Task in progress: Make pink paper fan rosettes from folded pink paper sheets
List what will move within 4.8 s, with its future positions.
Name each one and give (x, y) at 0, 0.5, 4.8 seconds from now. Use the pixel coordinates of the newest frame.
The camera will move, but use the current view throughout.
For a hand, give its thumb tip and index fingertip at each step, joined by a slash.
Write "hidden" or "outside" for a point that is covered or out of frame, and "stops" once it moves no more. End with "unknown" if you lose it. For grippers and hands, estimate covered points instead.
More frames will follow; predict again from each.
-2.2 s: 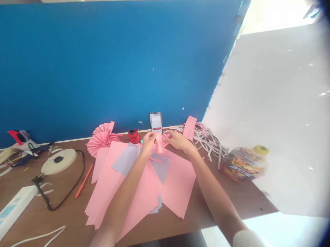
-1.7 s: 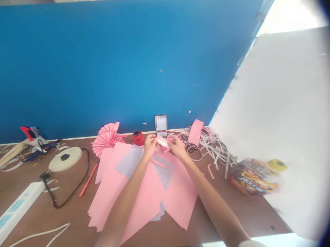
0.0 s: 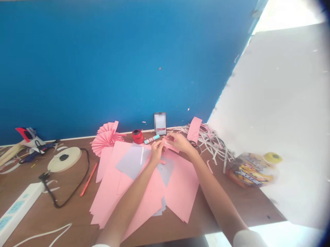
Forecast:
accordion-folded pink paper strip: (171, 146) (168, 143) (160, 152)
right hand: (168, 140)/(166, 139) (169, 138)/(168, 141) (168, 144)/(159, 142)

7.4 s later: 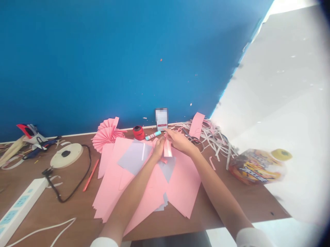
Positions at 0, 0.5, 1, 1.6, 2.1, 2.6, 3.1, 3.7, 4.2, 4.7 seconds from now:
accordion-folded pink paper strip: (168, 148) (169, 145) (170, 147) (170, 147) (168, 147) (172, 145) (169, 140) (167, 142) stops
right hand: (171, 138)/(162, 129) (170, 137)/(163, 129) (168, 138)/(164, 129) (167, 140)/(164, 131) (167, 140)/(163, 130) (169, 138)/(165, 130) (171, 136)/(168, 135) (167, 135)/(162, 133) stops

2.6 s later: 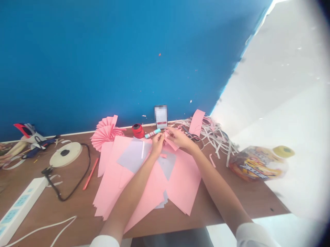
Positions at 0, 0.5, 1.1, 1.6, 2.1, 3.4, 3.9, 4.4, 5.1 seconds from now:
accordion-folded pink paper strip: (172, 143) (169, 137) (166, 140) (166, 140) (166, 140) (166, 140) (166, 140) (166, 139) (167, 132)
right hand: (169, 136)/(164, 128) (170, 134)/(167, 133) (167, 133)/(161, 131) (167, 134)/(161, 130) (168, 136)/(161, 129) (168, 135)/(162, 130) (168, 137)/(163, 133) (169, 136)/(166, 136) (201, 116)/(206, 111)

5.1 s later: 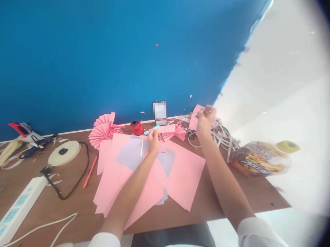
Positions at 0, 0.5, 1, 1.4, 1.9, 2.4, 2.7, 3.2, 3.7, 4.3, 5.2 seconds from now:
accordion-folded pink paper strip: (167, 129) (168, 129) (168, 131) (169, 130) (169, 130) (170, 132) (172, 133) (171, 137) (171, 138) (172, 136) (174, 134)
left hand: (157, 129)/(159, 135) (159, 129)/(161, 134) (166, 132)/(166, 134) (168, 134)/(167, 129) (166, 135)/(168, 129) (165, 132)/(169, 134) (171, 137)/(174, 133) (172, 135)/(174, 139) stops
right hand: (201, 111)/(206, 106) (177, 123)/(175, 120) (173, 132)/(170, 130) (175, 129)/(173, 125) (177, 127)/(175, 126) (180, 125)/(179, 129) (175, 128)/(177, 127) (172, 130)/(170, 128) (172, 128)/(176, 134) (171, 131)/(175, 132) (177, 124)/(180, 130)

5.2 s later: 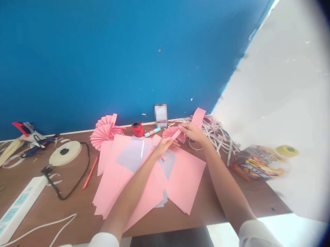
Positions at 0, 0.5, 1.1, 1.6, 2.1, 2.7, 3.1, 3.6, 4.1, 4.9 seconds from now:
accordion-folded pink paper strip: (175, 136) (172, 139) (165, 147) (169, 159) (169, 168) stops
thin white tape roll: (195, 143) (195, 143) (196, 143) (196, 142) (199, 137) (176, 136) (171, 140) (169, 142) (170, 140) (165, 136)
left hand: (174, 139)/(177, 142) (172, 136)/(174, 138) (166, 141)/(164, 144) (170, 155)/(164, 152) (173, 146)/(172, 145) (175, 136)/(176, 139) (169, 131)/(169, 137) (167, 132)/(167, 137) (167, 131)/(166, 138) (157, 129)/(161, 132)
right hand: (179, 127)/(181, 133) (176, 136)/(183, 140) (173, 148)/(177, 151) (191, 142)/(192, 141) (193, 137)/(195, 139) (180, 134)/(177, 135) (178, 131)/(172, 133) (170, 129)/(166, 127) (171, 127)/(174, 133) (170, 128)/(170, 136)

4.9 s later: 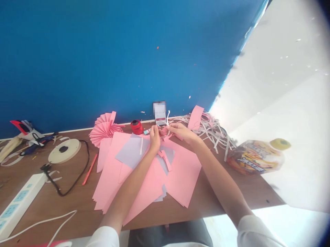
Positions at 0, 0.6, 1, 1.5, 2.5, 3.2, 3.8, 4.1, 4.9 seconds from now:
short strip of white tape: (168, 118) (176, 119) (173, 135) (174, 137) (171, 133) stops
left hand: (156, 126)/(160, 129) (167, 136)/(167, 136) (165, 133)/(167, 132) (167, 135)/(167, 131) (169, 133)/(167, 130) (170, 134)/(170, 130) (172, 136)/(171, 131) stops
right hand: (168, 124)/(168, 132) (178, 122)/(182, 127) (180, 137)/(184, 141) (180, 139)/(183, 144) (177, 133)/(180, 137) (173, 131)/(174, 134) stops

